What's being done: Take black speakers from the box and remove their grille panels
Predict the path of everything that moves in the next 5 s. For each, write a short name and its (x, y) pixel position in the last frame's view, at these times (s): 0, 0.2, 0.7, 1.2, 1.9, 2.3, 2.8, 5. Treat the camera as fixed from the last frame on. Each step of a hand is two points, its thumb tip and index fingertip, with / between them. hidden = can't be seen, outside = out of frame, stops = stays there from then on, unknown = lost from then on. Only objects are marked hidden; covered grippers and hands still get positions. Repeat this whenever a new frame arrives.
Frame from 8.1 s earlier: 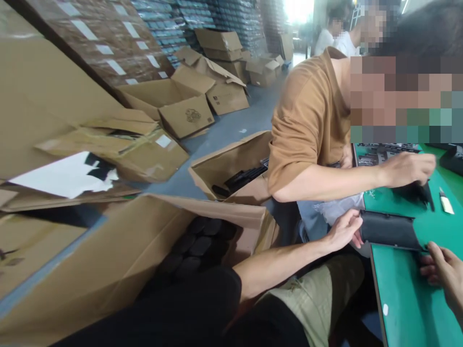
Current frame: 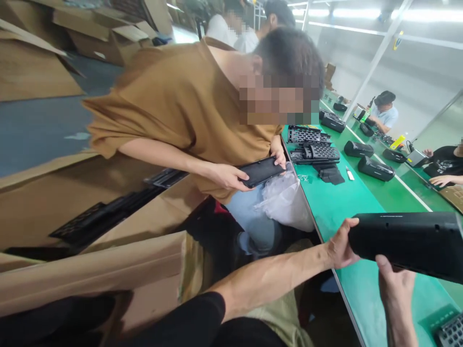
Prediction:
black speaker: (409, 245) (407, 238) (389, 252) (387, 250) (382, 253) (386, 251) (387, 244) hidden
black fabric-lined grille panel: hidden hidden hidden hidden (384, 251) (389, 247) (391, 238) hidden
left hand: (357, 217)/(373, 223) (369, 225)/(362, 187) (358, 242)/(359, 198) (359, 237)/(360, 199) (367, 228)/(359, 216) (365, 225)/(358, 216) (365, 222)/(358, 203) (292, 246)/(289, 249)
right hand: (385, 258)/(402, 238) (394, 261)/(431, 232) (400, 281)/(438, 249) (401, 282)/(426, 256) (412, 248)/(404, 249) (408, 262)/(413, 248) (400, 262)/(405, 249) (350, 221)/(353, 223)

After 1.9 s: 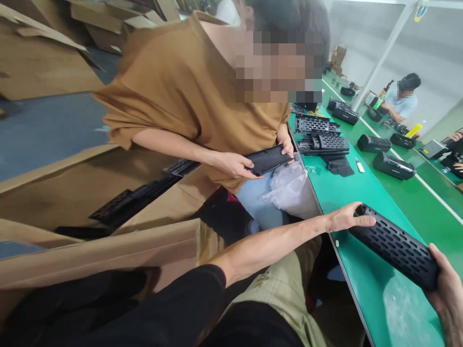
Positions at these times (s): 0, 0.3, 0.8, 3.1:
black speaker: (394, 247) (400, 246) (401, 239) hidden
black fabric-lined grille panel: (397, 245) (403, 242) (406, 233) hidden
left hand: (380, 222)/(370, 207) (377, 219)/(369, 208) (378, 215)/(370, 194) (301, 235)/(298, 237)
right hand: (429, 244)/(419, 244) (424, 258)/(429, 243) (416, 258)/(421, 244) (360, 212)/(363, 214)

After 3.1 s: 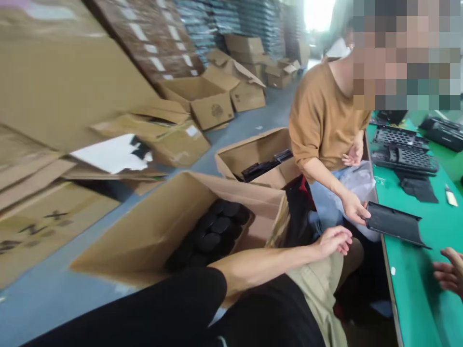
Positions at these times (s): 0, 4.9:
left hand: (355, 240)/(351, 243) (459, 244)/(446, 222)

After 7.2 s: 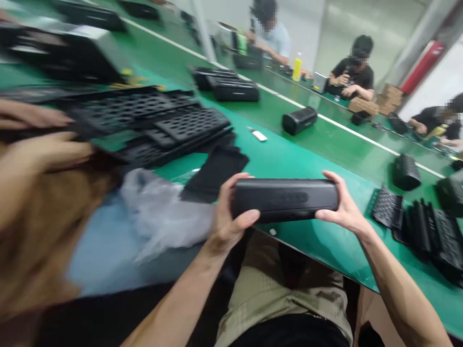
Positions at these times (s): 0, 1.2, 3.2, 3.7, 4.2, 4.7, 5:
black speaker: (285, 200) (311, 199) hidden hidden hidden hidden hidden
left hand: (265, 208)/(253, 175) (254, 200)/(255, 170) unknown
right hand: (324, 217)/(330, 175) (333, 206)/(341, 187) unknown

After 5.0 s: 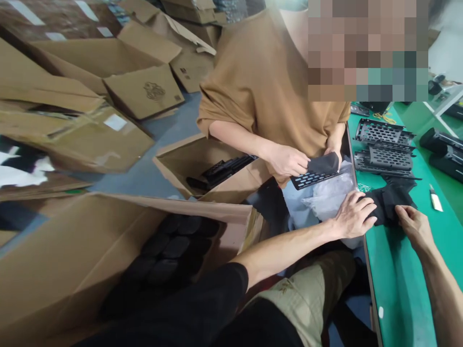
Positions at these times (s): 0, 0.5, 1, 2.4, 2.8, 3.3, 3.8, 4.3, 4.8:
black fabric sheet: (394, 201) (363, 184) (395, 203) hidden outside outside outside (426, 345) outside
black slotted grille panel: hidden hidden hidden (454, 345) outside outside outside (423, 346) outside
left hand: (377, 222)/(378, 211) (358, 200)/(358, 191) (372, 218)/(374, 209) (416, 290)/(421, 271) outside (447, 331)/(448, 321) (423, 311)/(437, 306) (416, 292)/(411, 280) (430, 302)/(425, 288)
right hand: (393, 203)/(394, 213) (376, 204)/(380, 209) (412, 203)/(413, 213) outside outside outside outside outside outside

